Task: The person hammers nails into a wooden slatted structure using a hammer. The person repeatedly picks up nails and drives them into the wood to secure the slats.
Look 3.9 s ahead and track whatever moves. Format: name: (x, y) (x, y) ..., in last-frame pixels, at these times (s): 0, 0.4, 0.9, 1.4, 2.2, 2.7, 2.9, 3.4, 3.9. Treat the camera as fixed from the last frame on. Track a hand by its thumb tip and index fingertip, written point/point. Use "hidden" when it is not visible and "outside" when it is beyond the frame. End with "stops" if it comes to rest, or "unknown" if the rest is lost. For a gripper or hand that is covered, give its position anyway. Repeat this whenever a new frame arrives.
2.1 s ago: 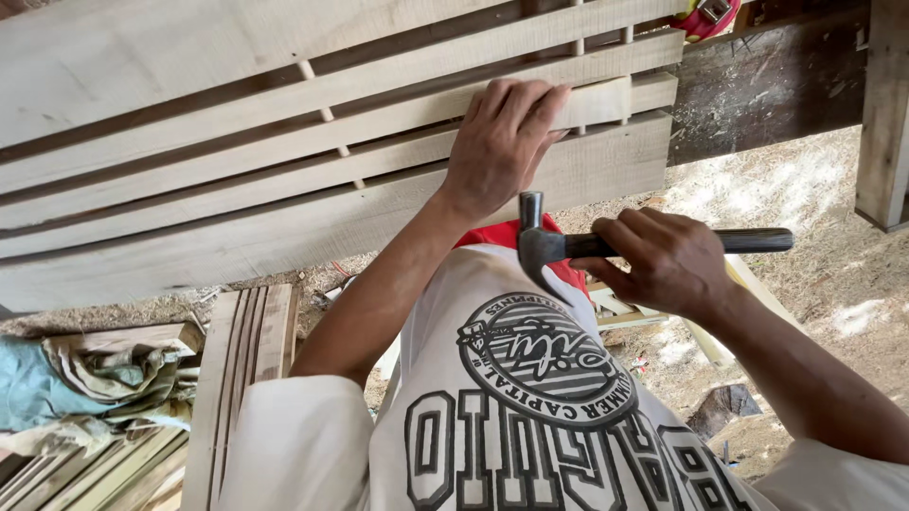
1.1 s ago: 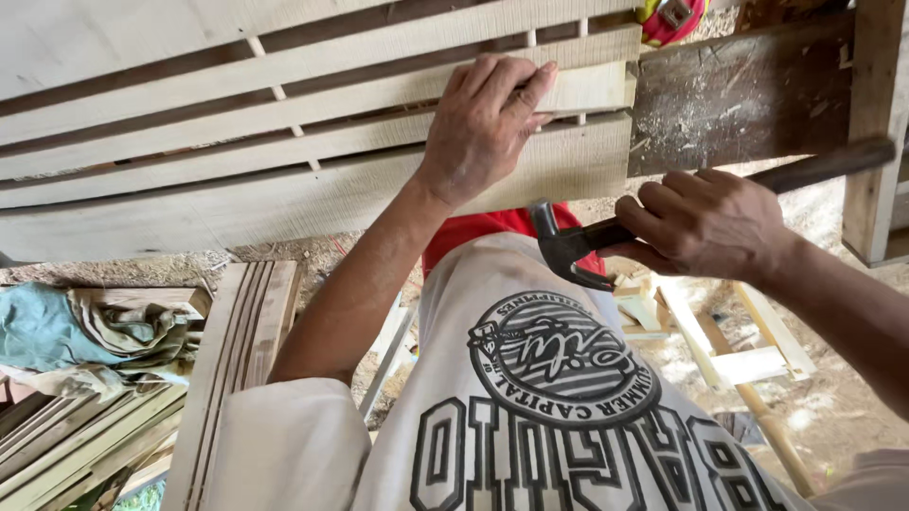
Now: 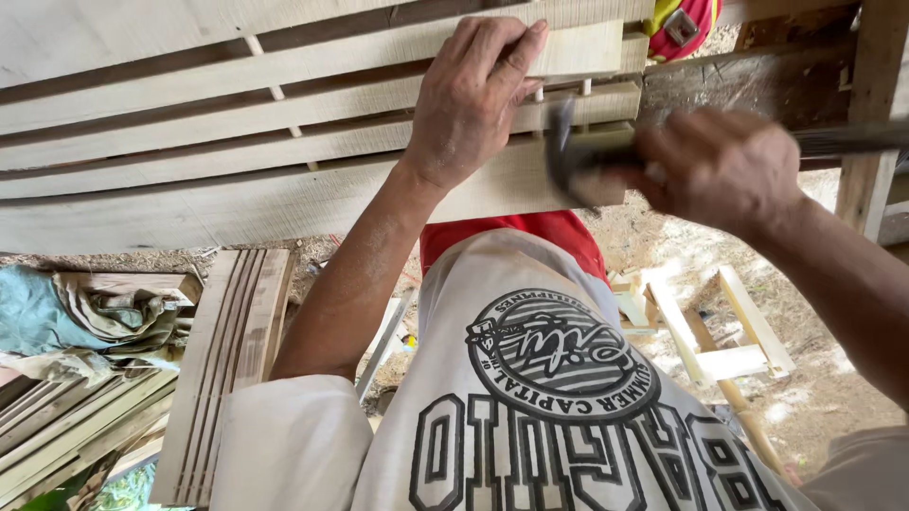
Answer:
claw hammer with black handle: (682, 150) (684, 154) (670, 213) (654, 203) (672, 240) (678, 183) (677, 179) (719, 106) (755, 77)
small pale wooden block: (571, 51) (584, 66) (581, 101) (541, 98) (579, 139) (591, 109) (585, 105) (565, 66) (546, 30)
left hand: (536, 90)/(545, 26) (548, 97)/(558, 39) (548, 121)/(550, 68) (516, 114)/(528, 59) (542, 165)/(548, 118) (543, 137)/(549, 91) (543, 134)/(550, 85) (633, 5)/outside (554, 32)/outside
right hand: (620, 175)/(646, 156) (620, 170)/(656, 155) (613, 235)/(645, 212) (603, 243)/(643, 213) (616, 273)/(656, 244) (619, 213)/(647, 193) (638, 226)/(629, 216) (703, 111)/(710, 105) (740, 45)/(733, 38)

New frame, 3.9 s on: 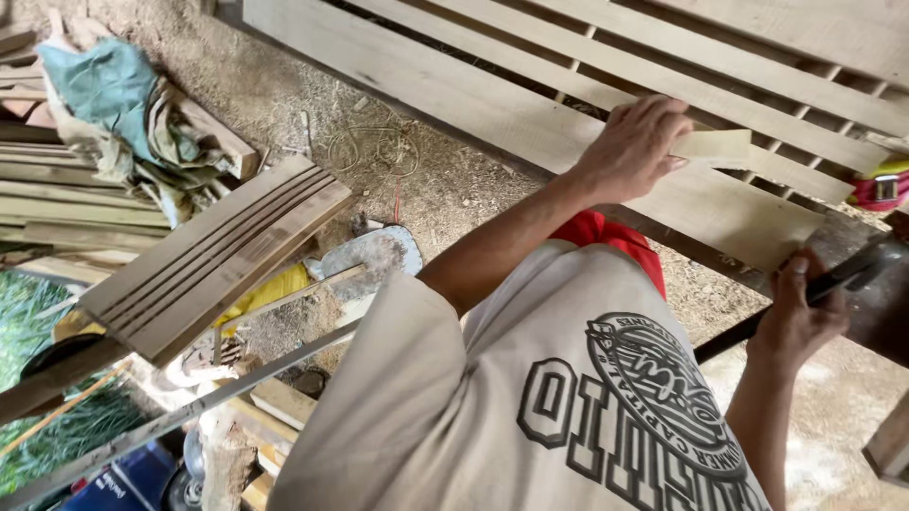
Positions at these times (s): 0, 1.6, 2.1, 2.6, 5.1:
claw hammer with black handle: (798, 299) (619, 299) (623, 307) (657, 310) (804, 139)
small pale wooden block: (709, 146) (567, 91) stops
right hand: (802, 270)/(799, 263) (607, 288)/(600, 302) (608, 298)/(601, 308) (641, 309)/(635, 313) (768, 126)/(765, 126)

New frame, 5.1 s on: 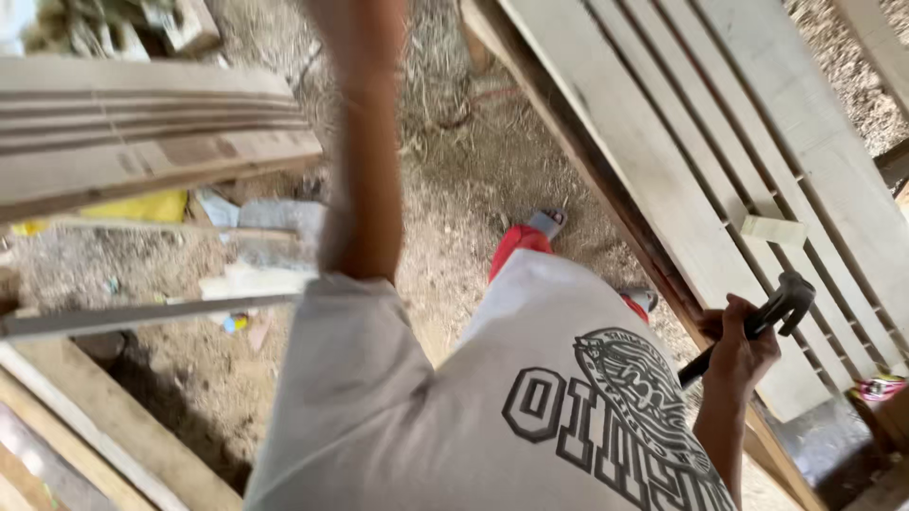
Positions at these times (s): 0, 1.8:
claw hammer with black handle: (750, 328) (745, 422)
right hand: (732, 307)/(725, 304) (730, 426)/(705, 415)

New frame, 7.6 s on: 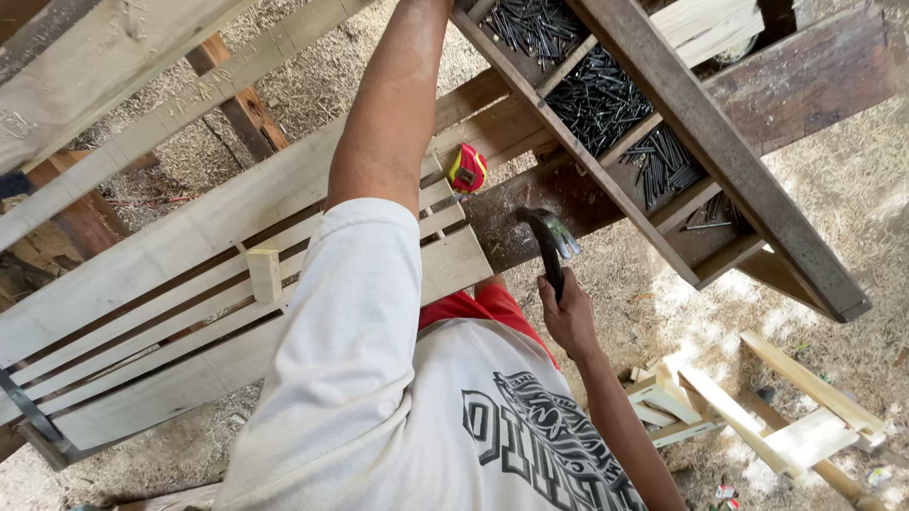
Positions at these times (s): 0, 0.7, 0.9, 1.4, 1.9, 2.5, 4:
claw hammer with black handle: (551, 258) (573, 245) (568, 230) (544, 177) (531, 161) (525, 163) (566, 263)
right hand: (543, 281)/(549, 284) (558, 256)/(565, 269) (554, 242)/(566, 254) (540, 203)/(552, 198) (533, 189)/(553, 183) (534, 190)/(548, 183) (551, 247)/(558, 253)

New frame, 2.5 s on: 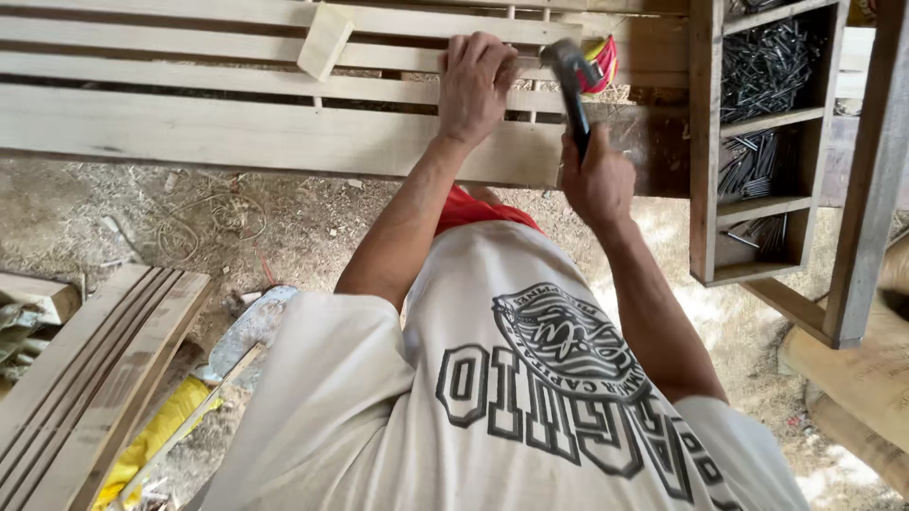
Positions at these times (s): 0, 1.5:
claw hammer with black handle: (577, 116) (554, 228)
left hand: (528, 64)/(515, 52) (470, 55)/(464, 30)
right hand: (570, 146)/(584, 148) (551, 208)/(550, 217)

